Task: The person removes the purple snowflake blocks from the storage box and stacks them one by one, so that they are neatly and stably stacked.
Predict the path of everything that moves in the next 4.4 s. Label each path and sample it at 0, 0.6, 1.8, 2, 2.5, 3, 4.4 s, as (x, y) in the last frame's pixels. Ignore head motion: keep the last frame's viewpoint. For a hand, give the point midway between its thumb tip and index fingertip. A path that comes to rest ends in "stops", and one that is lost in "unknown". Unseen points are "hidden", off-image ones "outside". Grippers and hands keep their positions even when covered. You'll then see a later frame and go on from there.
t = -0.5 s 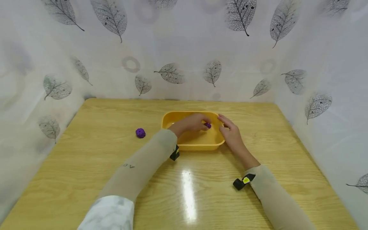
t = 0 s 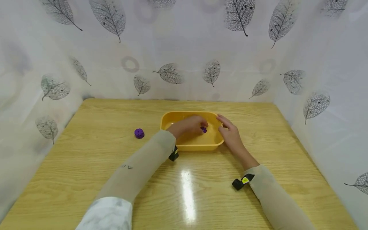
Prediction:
purple snowflake block: (204, 130) (204, 129) (199, 127) (196, 127) (187, 124) (172, 121) (172, 134)
left hand: (205, 130) (205, 132) (200, 129) (197, 129) (188, 126) (173, 123) (171, 137)

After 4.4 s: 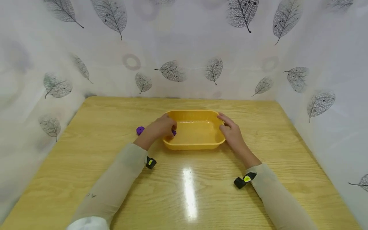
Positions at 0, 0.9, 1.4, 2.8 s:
purple snowflake block: (174, 132) (180, 128) (181, 120) (139, 125)
left hand: (173, 135) (181, 130) (181, 122) (140, 125)

